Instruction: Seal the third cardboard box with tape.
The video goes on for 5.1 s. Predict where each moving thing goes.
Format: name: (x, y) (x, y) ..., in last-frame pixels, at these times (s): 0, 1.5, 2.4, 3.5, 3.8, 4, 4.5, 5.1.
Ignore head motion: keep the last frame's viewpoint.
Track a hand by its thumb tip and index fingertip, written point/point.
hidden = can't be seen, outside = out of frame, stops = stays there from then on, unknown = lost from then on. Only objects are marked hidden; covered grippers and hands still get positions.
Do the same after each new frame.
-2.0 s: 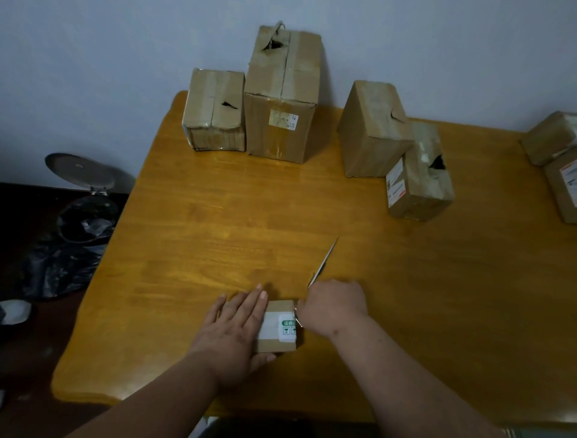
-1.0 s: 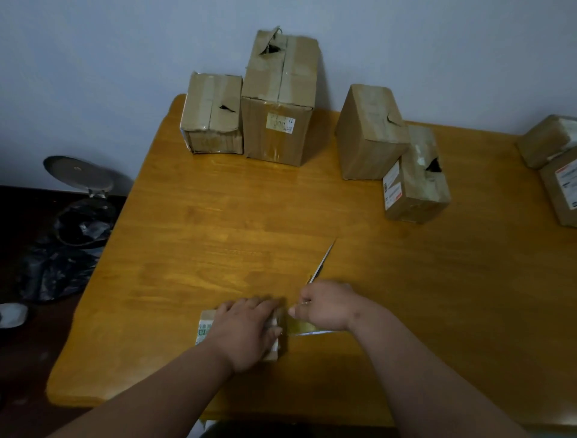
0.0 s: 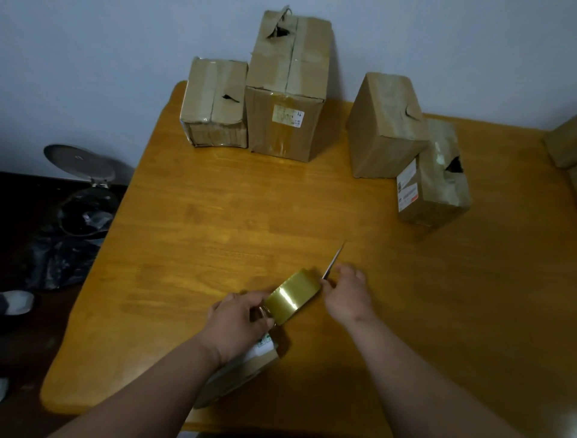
small cardboard box with green-printed white tape: (236, 366) (243, 389) (241, 387) (244, 383) (242, 389) (242, 387) (246, 382) (256, 391)
roll of yellowish packing tape: (291, 296) (290, 300) (293, 303) (288, 299) (292, 300) (295, 299) (301, 283) (305, 283)
slim metal utility knife: (331, 265) (294, 346) hidden hidden hidden hidden hidden hidden
left hand: (273, 313)/(279, 290) (275, 345)/(283, 316) (273, 346)/(279, 320) (274, 340)/(283, 322) (281, 346)/(292, 321) (276, 345)/(291, 318) (271, 314)/(274, 289) (278, 354)/(277, 330)
right hand: (322, 277)/(335, 269) (310, 351)/(307, 357) (303, 355)/(298, 352) (301, 307)/(286, 260) (309, 298)/(291, 262) (310, 298)/(293, 259) (319, 284)/(319, 253) (318, 284)/(324, 256)

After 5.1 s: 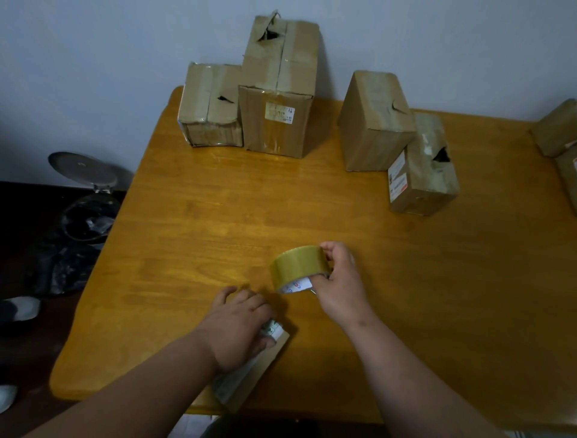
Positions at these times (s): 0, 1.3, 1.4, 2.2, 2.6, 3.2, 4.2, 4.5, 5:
small cardboard box with green-printed white tape: (252, 366) (245, 355) stops
roll of yellowish packing tape: (299, 269) (291, 276) (288, 277) (273, 253) (270, 247) (266, 241) (272, 245) (284, 251) (278, 257)
left hand: (275, 337)/(274, 316) (258, 269)/(264, 269) (257, 266)/(263, 267) (268, 267)/(260, 228) (268, 262)/(260, 223) (265, 259)/(268, 233) (266, 251)/(268, 223) (259, 261)/(277, 230) (265, 245)/(268, 246)
right hand: (312, 269)/(317, 242) (295, 295)/(305, 270) (287, 298)/(295, 268) (270, 265)/(281, 220) (278, 257)/(277, 239) (277, 254)/(279, 241) (272, 256)/(280, 234) (276, 261)/(270, 252) (270, 265)/(264, 260)

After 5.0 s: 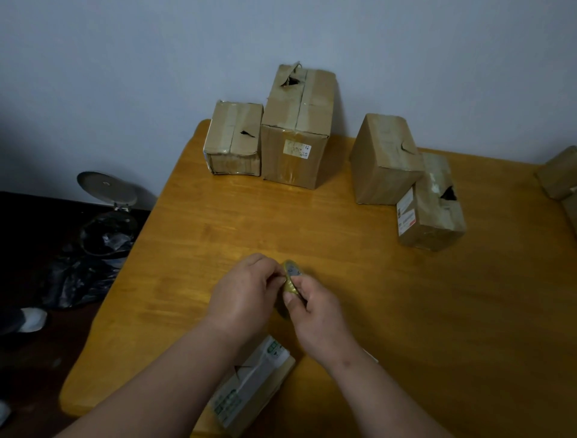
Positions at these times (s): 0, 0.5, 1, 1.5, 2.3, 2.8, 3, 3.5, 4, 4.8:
roll of yellowish packing tape: (291, 284) (284, 294) (281, 304) (281, 304) (261, 322) (279, 362) (262, 389) (286, 435) (293, 427) (290, 424)
left hand: (280, 272)/(283, 273) (274, 272)/(275, 281) (269, 286)/(278, 270) (268, 274)/(268, 285) (234, 286)/(234, 281) (205, 294)/(214, 300) (189, 314)/(195, 315) (221, 346)/(231, 332) (234, 349)/(237, 331) (221, 377)/(235, 334)
right hand: (283, 291)/(278, 286) (278, 299)/(272, 298) (276, 297)/(270, 294) (276, 295)/(269, 291) (270, 322)/(277, 328) (260, 336)/(284, 351) (268, 369)/(284, 381) (274, 386)/(287, 407) (276, 387)/(288, 394) (273, 385)/(282, 391)

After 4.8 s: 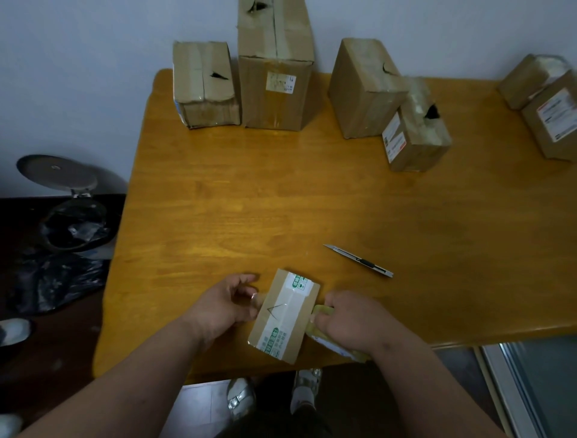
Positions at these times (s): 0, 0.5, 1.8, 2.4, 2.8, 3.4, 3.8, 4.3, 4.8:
small cardboard box with green-printed white tape: (284, 315) (289, 315) (275, 305) (262, 284) (264, 277) (259, 283) (260, 276) (252, 288) (244, 283)
roll of yellowish packing tape: (334, 336) (334, 334) (317, 317) (297, 294) (316, 290) (303, 284) (337, 293) (317, 288) (311, 284)
left hand: (256, 316)/(258, 278) (274, 314)/(272, 291) (288, 317)/(271, 289) (273, 312)/(243, 266) (260, 302)/(259, 273) (263, 300)/(259, 272) (252, 288)/(256, 268) (246, 289)/(267, 286) (236, 271)/(252, 263)
right hand: (311, 309)/(318, 313) (312, 308)/(317, 308) (307, 312)/(297, 303) (309, 280)/(318, 293) (310, 272)/(333, 290) (299, 281)/(316, 288) (314, 270)/(336, 286) (302, 277)/(314, 286) (301, 275)/(314, 285)

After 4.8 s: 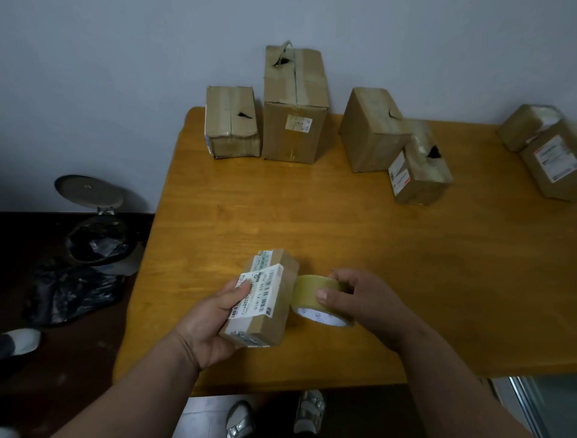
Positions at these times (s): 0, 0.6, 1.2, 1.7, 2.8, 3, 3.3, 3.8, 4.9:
small cardboard box with green-printed white tape: (261, 298) (262, 315) (247, 308) (277, 309) (269, 311) (272, 307) (273, 302) (282, 320) (347, 302)
roll of yellowish packing tape: (322, 301) (314, 307) (324, 315) (325, 313) (303, 315) (308, 317) (334, 316) (323, 294) (307, 267)
slim metal utility knife: (340, 272) (340, 272) (340, 272) (340, 272) (340, 272) (340, 272) (340, 272) hidden (355, 270)
left hand: (255, 286)/(268, 280) (280, 291)/(281, 298) (263, 317)/(271, 298) (274, 305)/(293, 303) (281, 335)/(261, 283) (283, 339)/(260, 283) (282, 332)/(257, 280) (306, 300)/(309, 268) (308, 284)/(314, 280)
right hand: (313, 292)/(325, 301) (305, 304)/(307, 302) (316, 293)/(338, 307) (304, 293)/(330, 302) (297, 309)/(307, 312) (305, 309)/(318, 316) (315, 302)/(333, 305) (322, 286)/(325, 287) (356, 289)/(358, 294)

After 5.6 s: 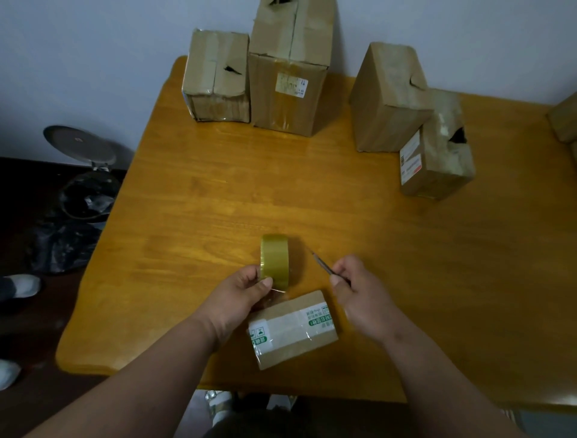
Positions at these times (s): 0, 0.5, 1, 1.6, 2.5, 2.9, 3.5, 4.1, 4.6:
roll of yellowish packing tape: (274, 261) (274, 265) (275, 265) (277, 266) (272, 264) (272, 264) (273, 259) (277, 242) (286, 226)
slim metal utility knife: (326, 267) (302, 303) (296, 299) (286, 299) (317, 282) (326, 276) (354, 280) hidden hidden
left hand: (271, 280)/(282, 278) (267, 298)/(279, 284) (272, 312)/(281, 289) (273, 311)/(281, 286) (276, 312)/(279, 287) (276, 309)/(278, 286) (273, 305)/(279, 280) (284, 296)/(269, 248) (270, 258)/(275, 246)
right hand: (329, 275)/(331, 279) (317, 299)/(316, 299) (316, 296)/(312, 298) (313, 301)/(301, 297) (334, 287)/(326, 295) (343, 284)/(339, 280) (269, 279)/(266, 266) (274, 260)/(269, 250) (284, 243)/(276, 234)

